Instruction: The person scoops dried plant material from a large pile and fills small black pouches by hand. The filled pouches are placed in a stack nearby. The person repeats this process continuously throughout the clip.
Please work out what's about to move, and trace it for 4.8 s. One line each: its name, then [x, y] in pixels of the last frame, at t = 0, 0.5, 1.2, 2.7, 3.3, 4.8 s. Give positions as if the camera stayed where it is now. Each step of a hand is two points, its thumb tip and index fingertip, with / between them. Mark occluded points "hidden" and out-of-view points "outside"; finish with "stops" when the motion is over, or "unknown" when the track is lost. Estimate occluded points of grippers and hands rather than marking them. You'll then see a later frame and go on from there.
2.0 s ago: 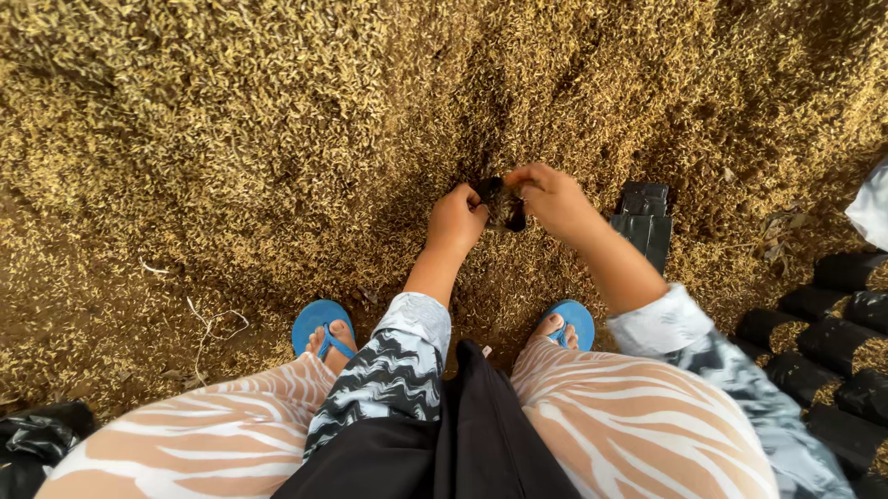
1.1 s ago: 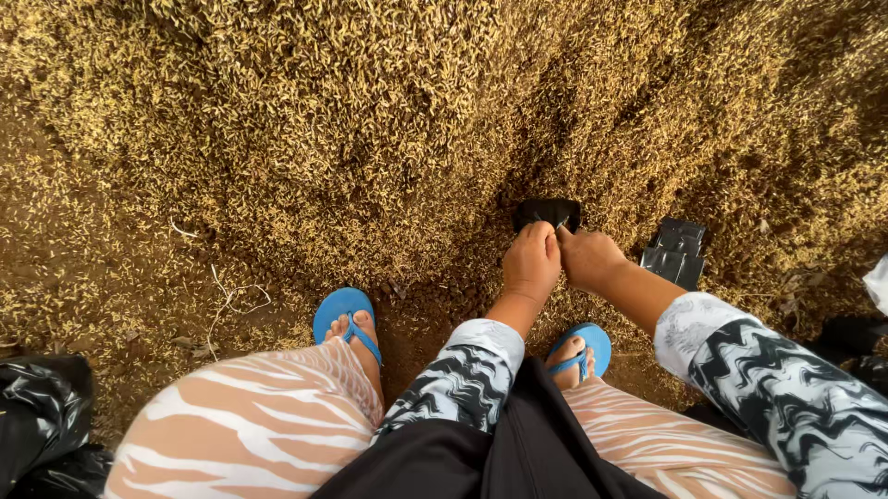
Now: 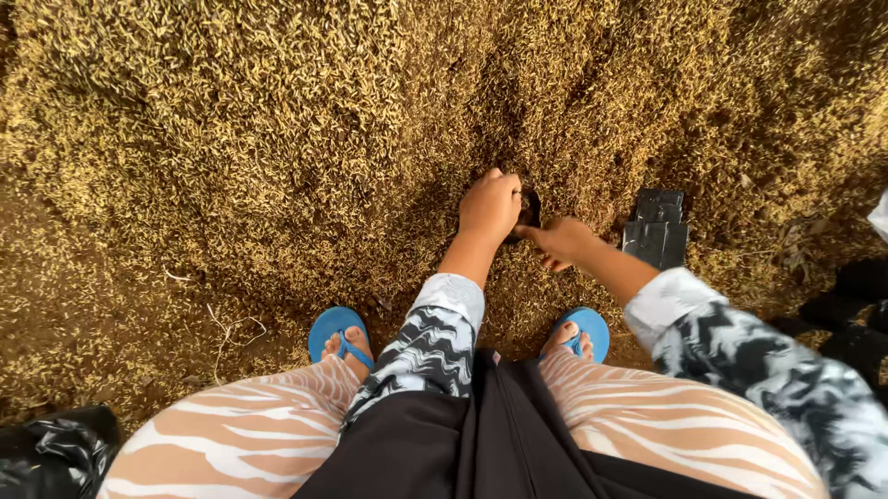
small black plastic pouch: [524, 213] [511, 214] [516, 207] [510, 223] stops
left hand: [515, 193]/[514, 192] [490, 227]/[479, 223] [502, 206]/[500, 205] [493, 220]/[479, 215] [493, 209]/[486, 208] [496, 235]/[481, 247]
right hand: [524, 231]/[540, 246] [538, 219]/[544, 203] [506, 254]/[513, 208] [560, 185]/[561, 168] [529, 234]/[516, 217] [556, 206]/[559, 195]

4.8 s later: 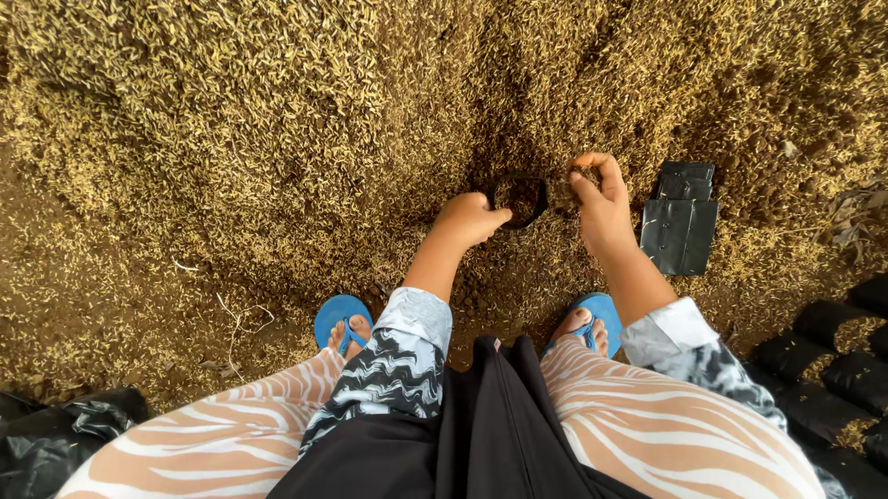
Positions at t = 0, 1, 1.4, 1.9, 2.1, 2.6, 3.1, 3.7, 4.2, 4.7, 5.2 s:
left hand: [506, 215]/[490, 227] [507, 209]/[495, 216] [501, 203]/[491, 209] [503, 207]/[483, 214] [504, 211]/[484, 217] [496, 212]/[489, 212] [496, 204]/[488, 210] [511, 217]/[493, 231] [497, 201]/[495, 203] [498, 202]/[482, 207] [493, 206]/[488, 210]
right hand: [570, 182]/[574, 170] [535, 232]/[512, 198] [552, 192]/[548, 185] [579, 106]/[594, 68] [590, 118]/[595, 100] [535, 198]/[527, 186] [520, 244]/[508, 199] [530, 205]/[545, 204] [570, 216]/[567, 197] [545, 197]/[537, 181] [513, 248]/[507, 197]

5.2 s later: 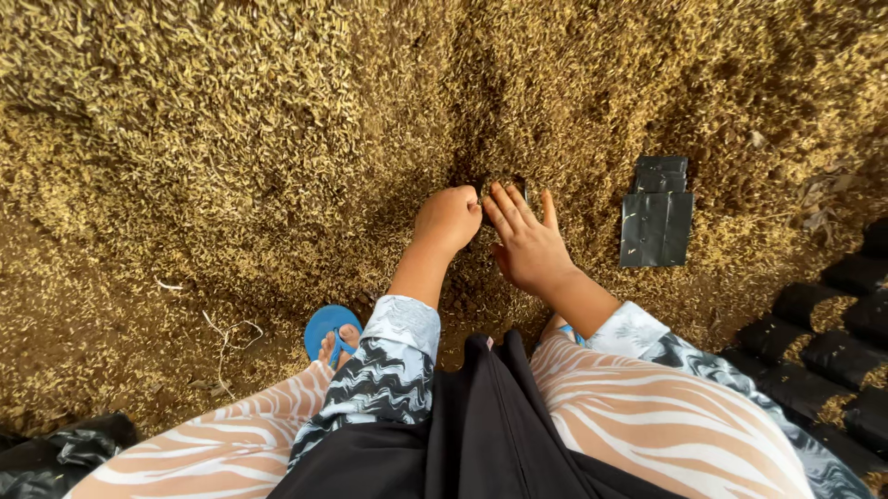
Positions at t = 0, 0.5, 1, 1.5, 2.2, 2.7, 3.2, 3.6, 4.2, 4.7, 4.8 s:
small black plastic pouch: [502, 197] [501, 197] [498, 204] [500, 206] [496, 208] [499, 199] [500, 201] [499, 202] [494, 199] stops
left hand: [476, 208]/[472, 212] [493, 214]/[471, 226] [487, 207]/[466, 215] [483, 205]/[463, 215] [478, 211]/[471, 212] [478, 209]/[471, 200] [493, 184]/[487, 180] [497, 202]/[476, 181] [481, 206]/[464, 215] [468, 210]/[462, 210] [469, 209]/[463, 210]
right hand: [498, 248]/[489, 198] [512, 207]/[531, 213] [512, 95]/[504, 58] [525, 64]/[510, 45] [513, 217]/[496, 195] [509, 230]/[494, 196] [502, 185]/[512, 175] [503, 211]/[529, 194] [539, 168]/[536, 153] [488, 228]/[477, 191] [489, 233]/[477, 193]

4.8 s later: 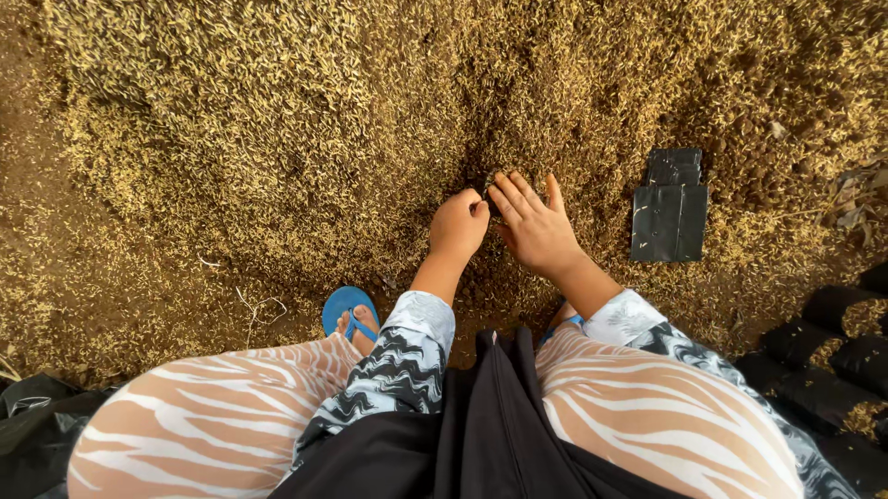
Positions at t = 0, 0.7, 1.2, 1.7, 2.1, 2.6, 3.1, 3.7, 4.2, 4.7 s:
small black plastic pouch: [502, 194] [506, 190] [498, 190] [550, 185] [845, 360] outside outside outside hidden hidden
left hand: [485, 203]/[479, 205] [490, 201]/[476, 223] [481, 196]/[467, 209] [532, 189]/[518, 193] [802, 294]/[774, 296] outside/[854, 415] [859, 388]/[821, 383] [840, 355]/[811, 353] [656, 196]/[646, 211] [611, 204]/[605, 206]
right hand: [501, 225]/[490, 186] [528, 215]/[535, 212] [522, 200]/[537, 195] [577, 195]/[578, 201] outside/[882, 417] outside outside outside [780, 179]/[792, 175] [648, 233]/[681, 225]

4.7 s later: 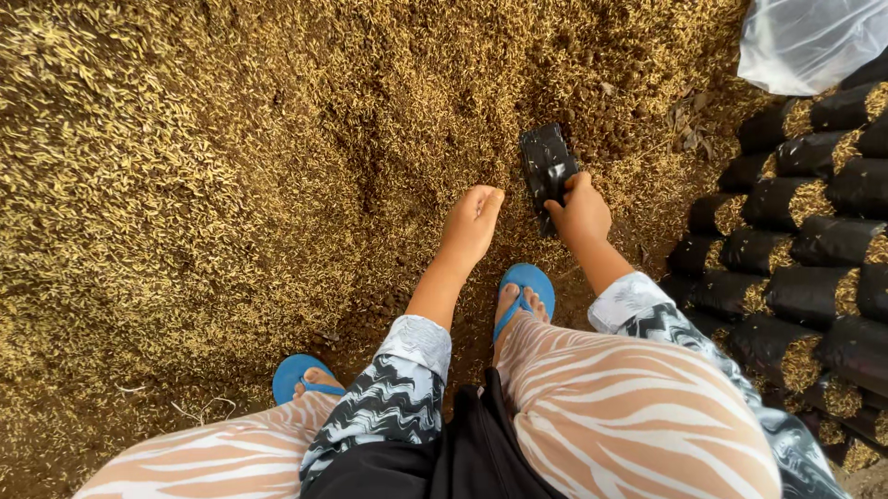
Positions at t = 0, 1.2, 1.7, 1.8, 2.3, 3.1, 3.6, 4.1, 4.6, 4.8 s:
small black plastic pouch: [552, 177] [489, 189] [476, 184] [476, 184] [486, 162] [480, 182] [477, 192] [496, 179] [484, 183] [482, 176]
left hand: [500, 193]/[499, 196] [490, 185]/[482, 198] [474, 179]/[467, 193] [468, 176]/[461, 191] [476, 187]/[465, 176] [472, 187]/[452, 163] [465, 198]/[450, 193] [461, 167]/[453, 172] [449, 188]/[452, 192] [446, 185]/[448, 191]
right hand: [546, 205]/[569, 189] [516, 187]/[512, 194] [504, 198]/[501, 204] [507, 196]/[503, 205] [519, 180]/[517, 192] [504, 187]/[510, 170] [492, 189]/[501, 174] [523, 180]/[521, 170] [526, 179]/[522, 173] [539, 147]/[537, 147]

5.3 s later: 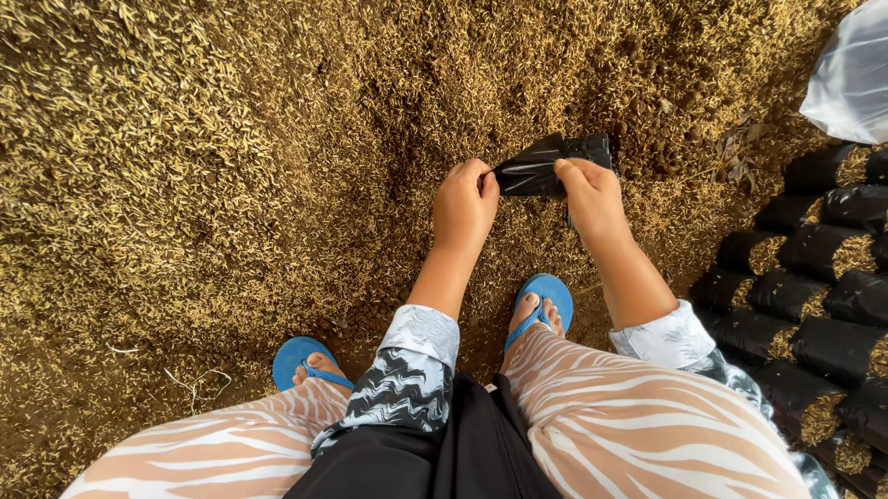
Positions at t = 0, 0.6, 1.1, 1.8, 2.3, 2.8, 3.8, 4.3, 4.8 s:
small black plastic pouch: [531, 169] [538, 194] [544, 185] [512, 192] [527, 208] [519, 191] [439, 199] [463, 206] [454, 206]
left hand: [491, 175]/[487, 179] [508, 179]/[506, 172] [502, 195]/[507, 187] [489, 174]/[480, 176] [501, 174]/[493, 175] [528, 219]/[507, 188] [423, 199]/[415, 192] [449, 200]/[443, 194] [437, 199]/[430, 195]
right hand: [557, 161]/[550, 175] [549, 170]/[542, 183] [556, 171]/[543, 183] [505, 216]/[507, 202] [566, 171]/[526, 176] [559, 155]/[494, 180] [468, 200]/[462, 178] [479, 170]/[476, 164] [467, 196]/[471, 182]

